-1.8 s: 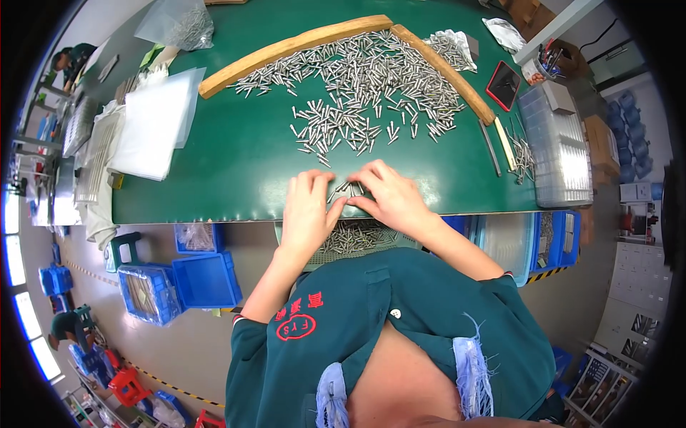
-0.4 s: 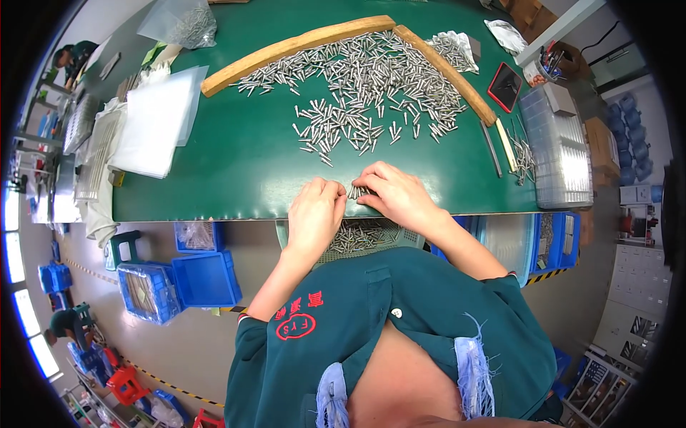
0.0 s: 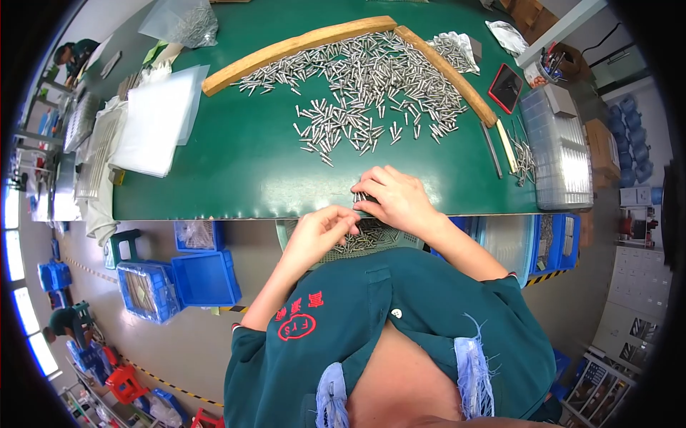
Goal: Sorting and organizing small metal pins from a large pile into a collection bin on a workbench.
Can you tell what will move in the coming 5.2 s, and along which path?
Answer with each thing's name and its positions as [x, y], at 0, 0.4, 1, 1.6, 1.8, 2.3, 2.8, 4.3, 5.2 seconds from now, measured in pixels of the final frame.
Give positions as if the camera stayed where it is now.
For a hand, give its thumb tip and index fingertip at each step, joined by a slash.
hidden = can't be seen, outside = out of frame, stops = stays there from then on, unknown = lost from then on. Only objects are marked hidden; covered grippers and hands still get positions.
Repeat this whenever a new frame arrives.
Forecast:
bunch of small metal pins: [360, 198] [363, 193] [362, 195] [361, 198] [364, 200] [362, 219] hidden [357, 202] [354, 201]
left hand: [350, 219]/[353, 217] [354, 212]/[349, 199] [357, 202]/[352, 190] [352, 206]/[351, 199] [350, 210]/[349, 202] [357, 224]/[373, 225] [367, 217]/[381, 225] [360, 203]/[372, 204] [362, 204]/[365, 199]
right hand: [361, 206]/[359, 190] [374, 205]/[363, 181] [377, 198]/[371, 188] [368, 206]/[369, 197] [364, 208]/[365, 194] [366, 220]/[362, 213] [373, 229]/[366, 216] [375, 205]/[357, 183] [369, 201]/[357, 189]

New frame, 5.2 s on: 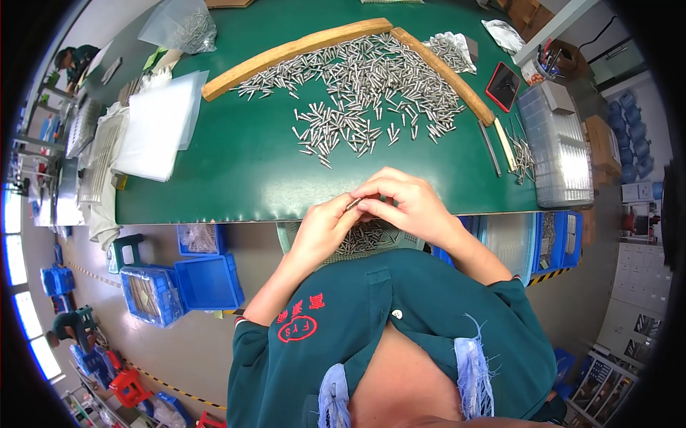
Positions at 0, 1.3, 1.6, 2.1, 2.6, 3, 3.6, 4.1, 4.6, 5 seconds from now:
bunch of small metal pins: hidden [320, 159] [324, 164] [320, 181] [338, 165] [343, 167] [351, 171] [348, 185] [341, 189] [349, 193]
left hand: [362, 206]/[365, 201] [308, 177]/[308, 166] [325, 172]/[319, 160] [324, 186]/[313, 178] [337, 169]/[325, 162] [299, 153]/[291, 144] [352, 183]/[347, 160] [341, 194]/[342, 181] [333, 194]/[332, 186] [329, 199]/[323, 192]
right hand: [368, 203]/[357, 191] [363, 221]/[356, 217] [363, 189]/[361, 185] [334, 162]/[335, 157] [473, 144]/[474, 140] [533, 151]/[533, 147] [381, 189]/[379, 170] [355, 196]/[354, 177] [353, 200]/[351, 190] [355, 202]/[351, 185]

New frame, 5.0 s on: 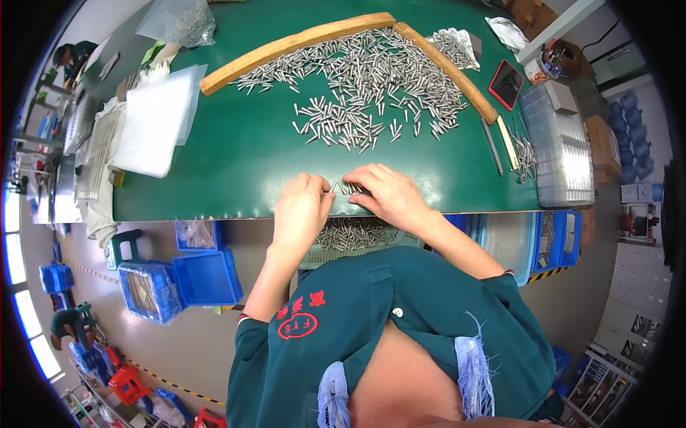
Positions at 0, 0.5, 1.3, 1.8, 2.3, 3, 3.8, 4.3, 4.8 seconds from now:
bunch of small metal pins: [349, 188] [353, 188] [356, 201] [358, 211] [352, 211] [352, 210] [353, 208] [369, 200] [355, 229]
left hand: [329, 195]/[323, 188] [341, 199]/[337, 189] [371, 220]/[385, 225] [367, 214]/[376, 218] [365, 216]/[370, 213] [363, 216]/[365, 211] [364, 213]/[367, 221] [359, 220]/[366, 215] [316, 183]/[321, 176]
right hand: [356, 198]/[351, 180] [359, 198]/[349, 174] [372, 233]/[366, 218] [375, 208]/[360, 202] [363, 204]/[355, 200] [363, 205]/[355, 201] [377, 180]/[355, 173] [369, 190]/[362, 195] [364, 224]/[357, 220]

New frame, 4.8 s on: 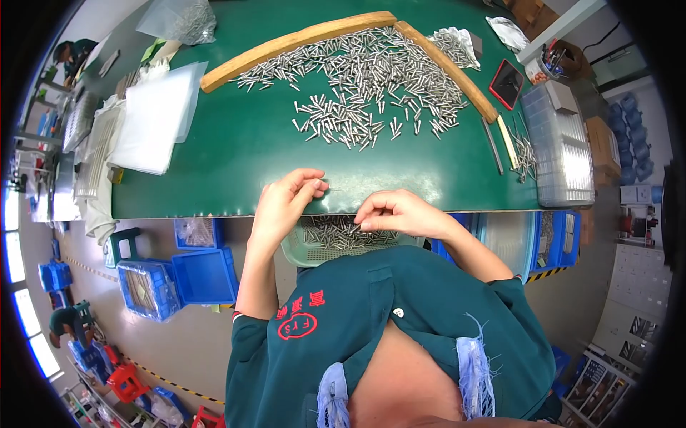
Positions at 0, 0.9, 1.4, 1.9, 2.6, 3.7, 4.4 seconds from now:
bunch of small metal pins: hidden [353, 167] [362, 182] [368, 189] [376, 186] [372, 189] [376, 184]
left hand: [315, 181]/[321, 174] [344, 178]/[336, 167] [354, 188]/[353, 178] [358, 198]/[356, 189] [344, 170]/[343, 164] [364, 198]/[363, 185] [366, 197]/[363, 186]
right hand: [363, 223]/[356, 218] [370, 180]/[371, 173] [380, 186]/[377, 181] [380, 195]/[379, 184] [372, 196]/[375, 185] [388, 194]/[384, 186] [380, 190]/[384, 173]

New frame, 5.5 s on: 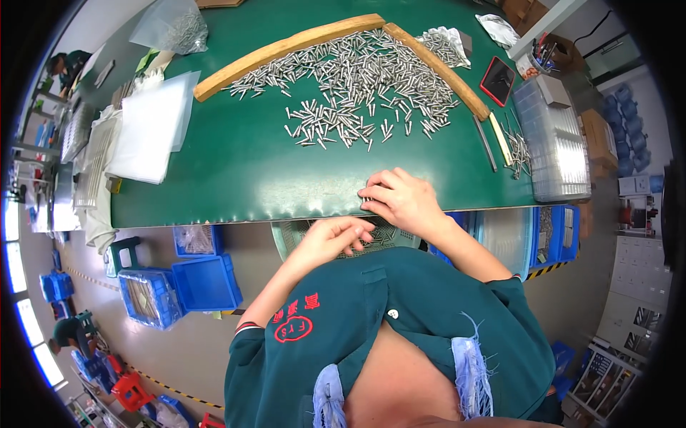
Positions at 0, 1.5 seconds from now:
bunch of small metal pins: [368, 199] [356, 209]
left hand: [359, 225]/[370, 223] [363, 209]/[374, 209]

